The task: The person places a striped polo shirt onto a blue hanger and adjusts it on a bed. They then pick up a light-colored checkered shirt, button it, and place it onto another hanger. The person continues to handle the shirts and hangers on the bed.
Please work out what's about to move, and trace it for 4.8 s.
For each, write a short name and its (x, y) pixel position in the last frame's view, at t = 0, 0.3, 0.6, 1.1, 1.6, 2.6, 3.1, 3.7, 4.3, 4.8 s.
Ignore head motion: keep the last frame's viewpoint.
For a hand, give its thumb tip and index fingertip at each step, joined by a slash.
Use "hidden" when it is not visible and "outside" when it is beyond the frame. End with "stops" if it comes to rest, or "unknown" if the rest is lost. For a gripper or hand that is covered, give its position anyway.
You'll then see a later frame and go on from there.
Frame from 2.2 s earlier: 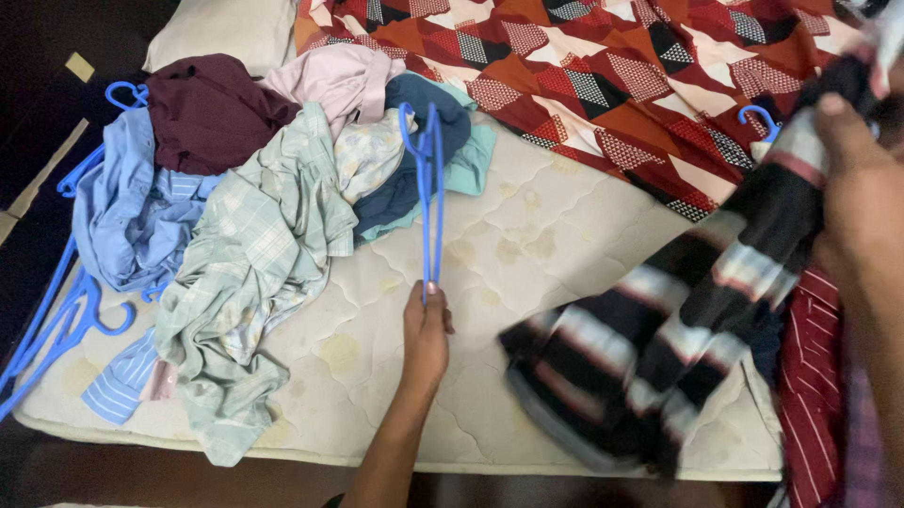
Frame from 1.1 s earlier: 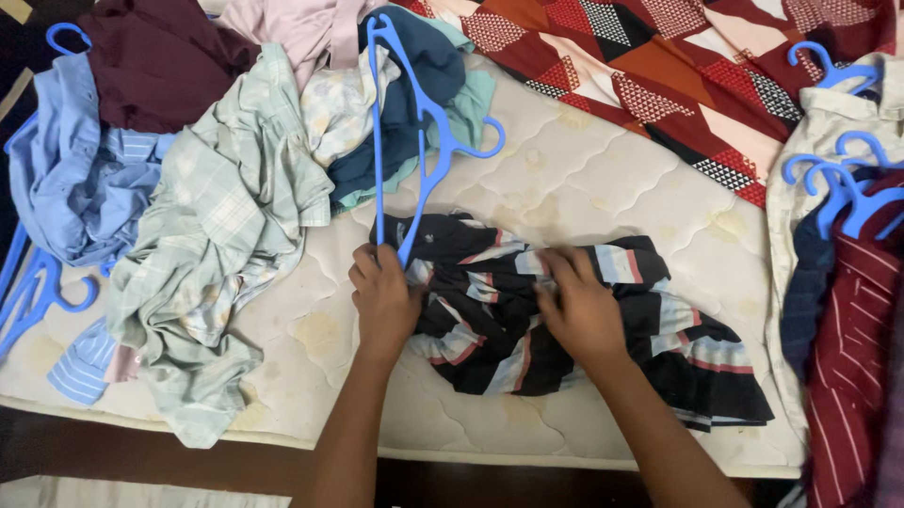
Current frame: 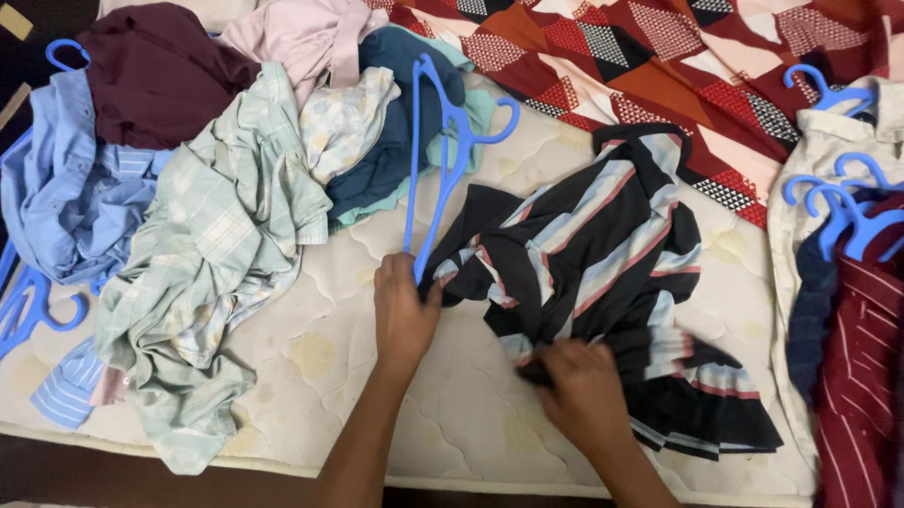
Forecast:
black striped polo shirt: (600, 282) (592, 298) (589, 292) (592, 291) (596, 296) (714, 349) (803, 392) (625, 303) (620, 284) (613, 283)
blue plastic hanger: (445, 158) (440, 163) (437, 158) (373, 152) (368, 162) stops
left hand: (438, 286)/(417, 265) (432, 284)/(412, 269) (457, 272)/(439, 274) (364, 256)/(384, 253) (422, 288)/(419, 243) (525, 349)/(493, 285) outside (505, 355)/(464, 362) (421, 271)/(424, 271) (453, 364)/(450, 334)
right hand: (539, 388)/(532, 359) (494, 465)/(516, 452) (505, 388)/(524, 400) (527, 347)/(534, 340) (488, 321)/(480, 300) (858, 271)/(863, 256) (826, 50)/outside (633, 233)/(642, 207) (765, 345)/(773, 336) (686, 281)/(709, 256)

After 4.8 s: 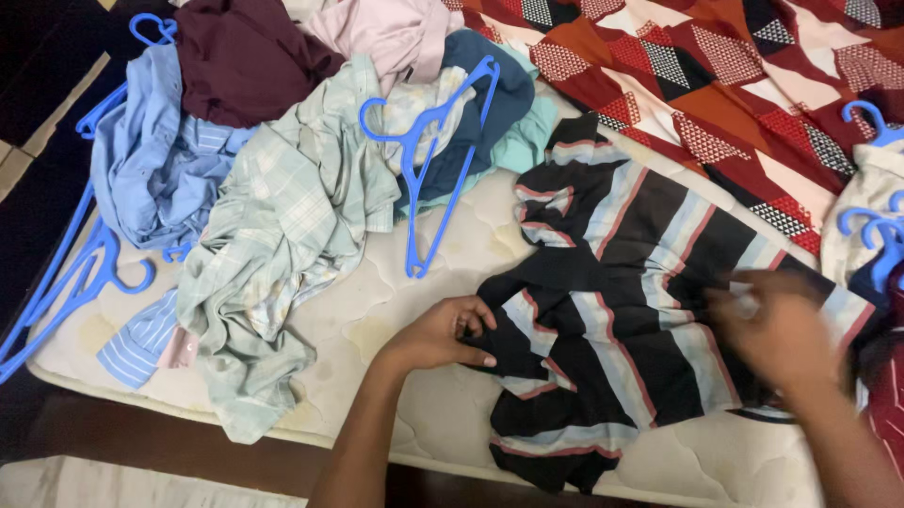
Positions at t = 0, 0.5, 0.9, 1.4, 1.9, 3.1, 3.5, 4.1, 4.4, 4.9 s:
black striped polo shirt: (650, 296) (631, 296) (620, 282) (633, 298) (635, 302) (622, 304) (625, 301) (607, 304) (619, 305) (627, 303)
blue plastic hanger: (434, 155) (434, 155) (429, 161) (478, 190) (603, 289) (449, 270) (428, 282) (445, 289) (457, 302) (478, 290)
left hand: (491, 363)/(488, 334) (491, 336)/(491, 299) (461, 317)/(461, 302) (460, 321)/(461, 299) (371, 241)/(426, 226) (408, 277)/(428, 310) (397, 286)/(405, 325) (447, 267)/(462, 292) (462, 272)/(473, 286) (468, 263)/(488, 275)
right hand: (715, 300)/(737, 278) (525, 190)/(521, 180) (410, 237)/(434, 196) (451, 256)/(450, 241) (694, 353)/(670, 337) (531, 214)/(531, 214) (553, 204)/(555, 201) (475, 312)/(474, 298) (477, 334)/(470, 312) (503, 389)/(503, 346)

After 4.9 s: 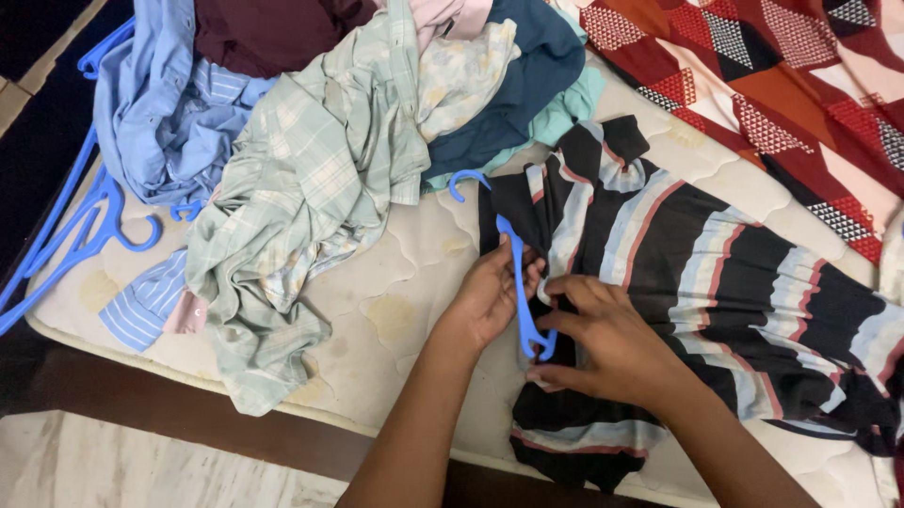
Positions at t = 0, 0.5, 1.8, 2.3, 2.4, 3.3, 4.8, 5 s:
black striped polo shirt: (685, 296) (692, 297) (679, 305) (683, 309) (681, 314) (658, 318) (715, 326) (707, 330)
blue plastic hanger: (517, 268) (524, 259) (507, 284) (507, 294) (495, 288) (528, 240) (632, 281) (633, 281)
left hand: (503, 237)/(524, 252) (516, 290)/(501, 243) (489, 270)/(485, 266) (479, 278)/(468, 257) (470, 267)/(457, 263) (504, 282)/(476, 242) (571, 263)/(542, 284) (569, 278)/(559, 273)
right hand: (542, 380)/(544, 334) (543, 344)/(549, 314) (525, 366)/(541, 364) (531, 296)/(512, 272) (547, 283)/(536, 263) (554, 226)/(564, 201) (707, 282)/(701, 303) (711, 279)/(698, 300)

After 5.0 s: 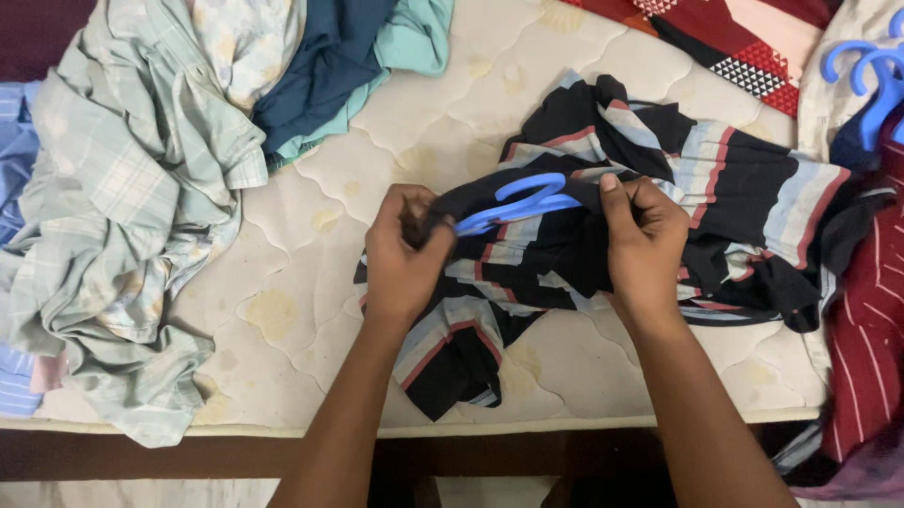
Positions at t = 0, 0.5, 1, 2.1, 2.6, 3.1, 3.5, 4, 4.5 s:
blue plastic hanger: (518, 206) (518, 210) (512, 206) (509, 179) (502, 175) (511, 188) (506, 180) stops
left hand: (446, 221)/(434, 219) (410, 215)/(428, 208) (388, 200)/(399, 187) (459, 232)/(424, 242) (437, 225)/(424, 232) (447, 229)/(424, 236) (461, 234)/(437, 238) (472, 240)/(446, 244) (477, 246)/(450, 244)
right hand: (606, 181)/(599, 209) (630, 169)/(612, 201) (645, 173)/(605, 177) (558, 207)/(588, 204) (584, 198)/(598, 194) (586, 195)/(616, 201) (547, 224)/(576, 216) (541, 230)/(570, 240) (529, 233)/(557, 241)

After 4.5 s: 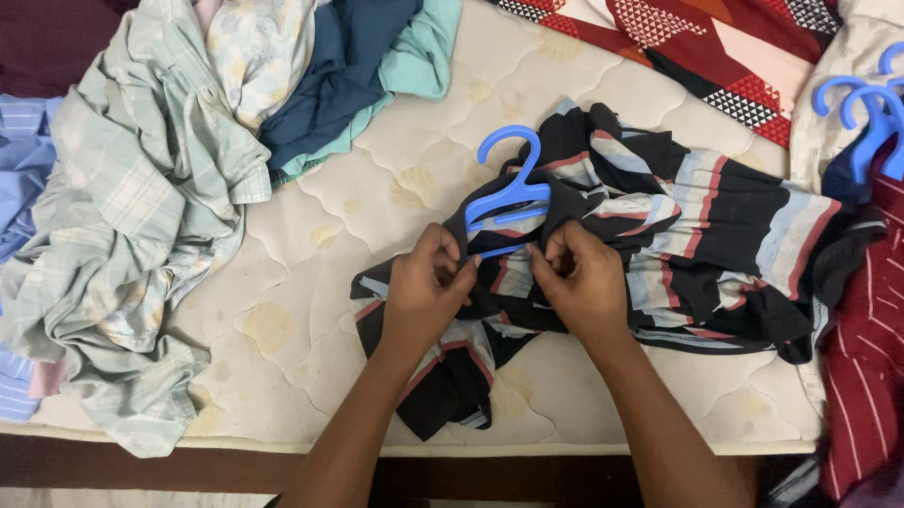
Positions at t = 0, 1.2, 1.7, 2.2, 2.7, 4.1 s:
black striped polo shirt: (614, 254) (604, 232) (603, 190) (571, 108) (572, 108) (558, 195)
blue plastic hanger: (508, 199) (504, 173) (573, 109) hidden hidden hidden
left hand: (479, 262)/(453, 260) (439, 238)/(427, 209) (418, 219)/(419, 197) unknown
right hand: (530, 252)/(556, 261) (520, 268)/(541, 272) (625, 204)/(677, 120) unknown

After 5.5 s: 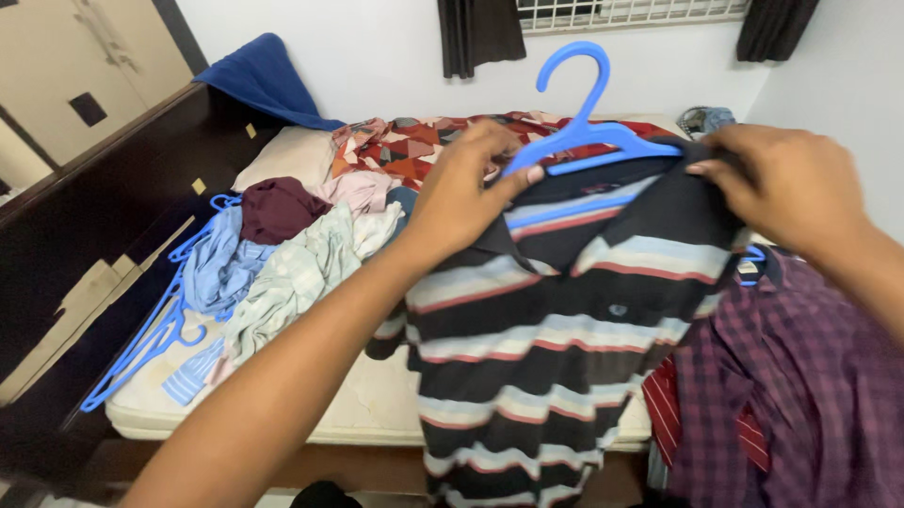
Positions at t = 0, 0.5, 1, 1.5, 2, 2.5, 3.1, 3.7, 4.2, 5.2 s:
black striped polo shirt: (551, 325) (796, 396) (774, 363) (725, 332) stops
blue plastic hanger: (582, 144) (862, 201) (725, 236) (654, 267) stops
blue plastic hanger: (153, 343) (153, 343) (153, 343) (153, 343) (153, 343) (153, 343) (151, 318) (152, 282) (206, 239) (493, 313)
left hand: (538, 181)/(521, 152) outside/(684, 476) (670, 501)/(688, 452) (333, 350)/(339, 328) (232, 307)/(226, 285) (207, 340)/(203, 322) (204, 350)/(202, 329) (167, 294)/(155, 292) (209, 229)/(200, 233) (377, 312)/(376, 299)
right hand: (701, 171)/(715, 147) (887, 151)/outside (805, 201)/(843, 157) (560, 333)/(573, 303) (480, 300)/(494, 276) (442, 407)/(457, 355) (437, 424)/(451, 356) (432, 423)/(451, 353) (424, 409)/(443, 369) (523, 374)/(522, 371)

